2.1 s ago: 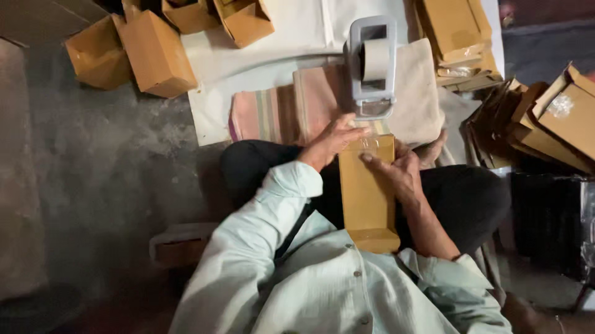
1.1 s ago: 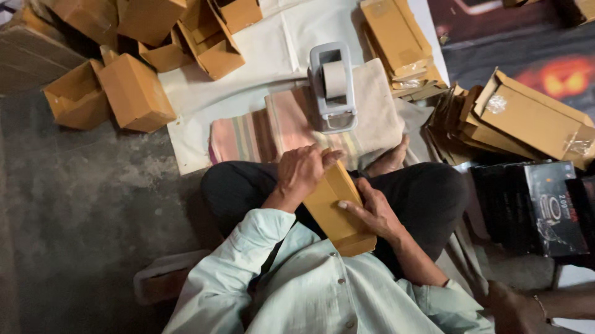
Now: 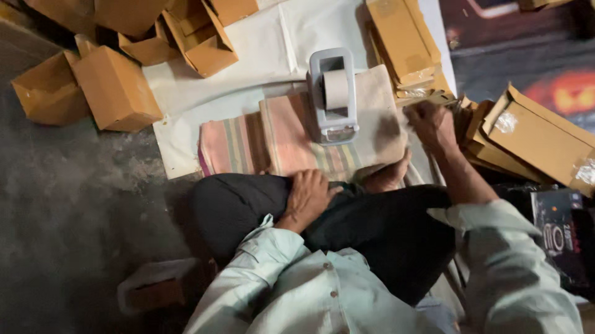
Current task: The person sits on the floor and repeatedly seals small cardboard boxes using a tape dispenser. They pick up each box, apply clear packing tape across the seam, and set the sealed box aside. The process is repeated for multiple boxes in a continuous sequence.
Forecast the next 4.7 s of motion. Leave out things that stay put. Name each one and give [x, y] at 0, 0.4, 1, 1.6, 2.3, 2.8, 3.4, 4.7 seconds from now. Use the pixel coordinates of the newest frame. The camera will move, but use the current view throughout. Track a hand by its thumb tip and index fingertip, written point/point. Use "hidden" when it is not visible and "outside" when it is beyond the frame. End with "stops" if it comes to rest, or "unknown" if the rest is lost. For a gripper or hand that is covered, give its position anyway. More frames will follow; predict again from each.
small brown cardboard box: [404, 35] [395, 36] [435, 54] [356, 259] [323, 228] [329, 229] [327, 229] [320, 201]
left hand: [341, 191]/[325, 182] [345, 205]/[329, 196] [353, 187]/[348, 169] [362, 190]/[352, 167] [319, 175]/[297, 152] [315, 163]/[316, 166] [328, 172]/[326, 166] [344, 153]/[343, 144]
right hand: [409, 113]/[412, 115] [403, 70]/[435, 51] [472, 88]/[469, 95] [403, 190]/[416, 167] [338, 179]/[350, 157] [357, 168]/[359, 152] [349, 175]/[351, 161] [346, 135]/[351, 137]

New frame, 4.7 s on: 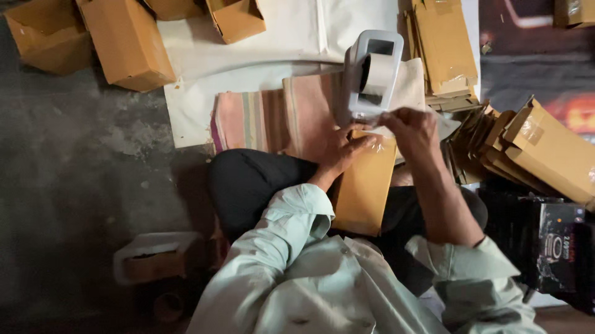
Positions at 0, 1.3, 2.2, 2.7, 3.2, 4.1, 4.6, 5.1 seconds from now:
small brown cardboard box: [364, 183] [372, 184] [371, 201] [369, 201] [371, 205] [378, 213] [394, 173] hidden
left hand: [374, 139]/[372, 129] [370, 134]/[368, 130] [376, 125]/[382, 128] [380, 128]/[375, 133] [369, 149]/[370, 134] [383, 176]/[367, 168] [388, 155]/[366, 105] [335, 150]/[334, 142]
right hand: [385, 119]/[387, 122] [379, 143]/[386, 144] [382, 150]/[406, 148] [380, 148]/[382, 149] [373, 178]/[383, 166] [368, 209]/[377, 182] [417, 180]/[418, 171] [475, 74]/[478, 78]

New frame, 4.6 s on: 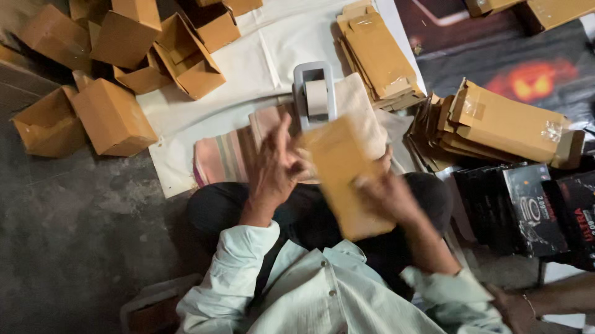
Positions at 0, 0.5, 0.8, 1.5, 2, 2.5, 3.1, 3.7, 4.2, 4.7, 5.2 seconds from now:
small brown cardboard box: [377, 54] [377, 54] [369, 50] [413, 49] [309, 168] [308, 193] [306, 201] [312, 205] stops
left hand: [307, 159]/[288, 125] [288, 170]/[288, 164] [286, 168]/[286, 165] [293, 160]/[292, 157] [304, 165]/[308, 159] [283, 164]/[286, 155] [292, 173]/[275, 156] [293, 174]/[285, 156] [296, 175]/[294, 164] [292, 166]/[282, 151] [305, 167]/[300, 163]
right hand: [365, 180]/[368, 172] [397, 81]/[403, 84] [377, 92]/[408, 65] [423, 71]/[425, 70] [324, 215]/[327, 203] [325, 179]/[328, 155] [312, 187]/[324, 156] [326, 173]/[331, 149] [340, 151]/[333, 146] [336, 161]/[337, 146] [329, 167]/[327, 158]

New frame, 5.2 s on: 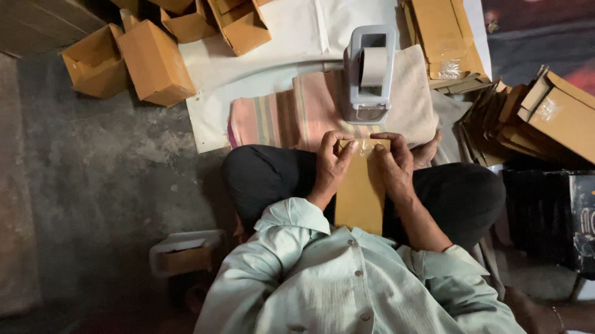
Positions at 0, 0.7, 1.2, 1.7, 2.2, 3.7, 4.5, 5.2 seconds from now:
small brown cardboard box: [361, 186] [366, 176] [366, 173] [370, 172] [367, 171] [368, 183] [370, 188] [375, 198]
left hand: [355, 144]/[350, 138] [367, 133]/[364, 122] [367, 129]/[368, 121] [358, 120]/[363, 118] [354, 117]/[360, 116] [351, 103]/[366, 124] [377, 119]/[373, 130] [378, 153]/[380, 149]
right hand: [381, 147]/[379, 137] [389, 101]/[405, 95] [376, 91]/[385, 99] [382, 126]/[401, 118] [377, 129]/[398, 123] [374, 136]/[376, 146] [378, 140]/[372, 146] [377, 175]/[387, 158]

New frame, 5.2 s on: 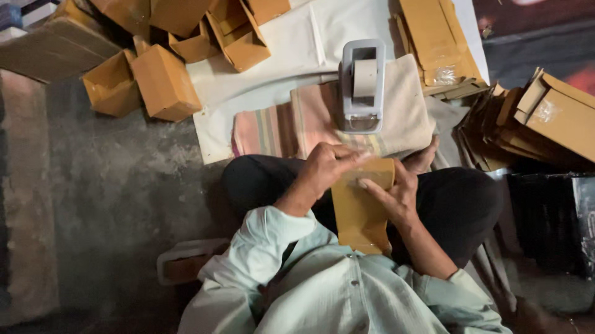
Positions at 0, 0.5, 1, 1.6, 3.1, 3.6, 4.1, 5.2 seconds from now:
small brown cardboard box: [363, 204] [366, 213] [353, 200] [353, 198] [345, 178] [358, 187] [356, 186] [340, 203]
left hand: [361, 161]/[365, 157] [378, 194]/[364, 177] [361, 153]/[341, 154] [354, 141]/[341, 157] [282, 181]/[296, 174] [294, 202]/[310, 187] [284, 176]/[303, 178] [397, 224]/[384, 172]
right hand: [363, 182]/[373, 165] [358, 199]/[369, 182] [342, 200]/[353, 176] [341, 195]/[353, 177] [415, 154]/[402, 158] [440, 165]/[433, 145] [405, 177]/[404, 156] [388, 182]/[375, 180]

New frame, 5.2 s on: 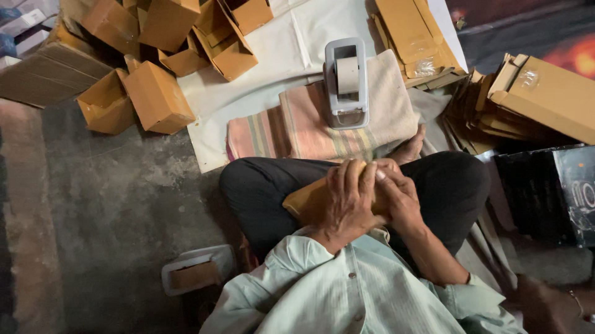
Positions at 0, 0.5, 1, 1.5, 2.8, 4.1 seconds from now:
small brown cardboard box: [333, 198] [328, 199] [340, 175] [349, 161] [347, 153] [353, 162]
left hand: [390, 214]/[372, 163] [377, 210]/[360, 154] [309, 181]/[283, 156] [308, 156]/[299, 135] [309, 142]/[310, 137] [304, 148]/[311, 139]
right hand: [378, 174]/[366, 173] [364, 184]/[366, 161] [381, 155]/[381, 141] [389, 143]/[388, 128] [377, 142]/[385, 127] [386, 157]/[394, 139]

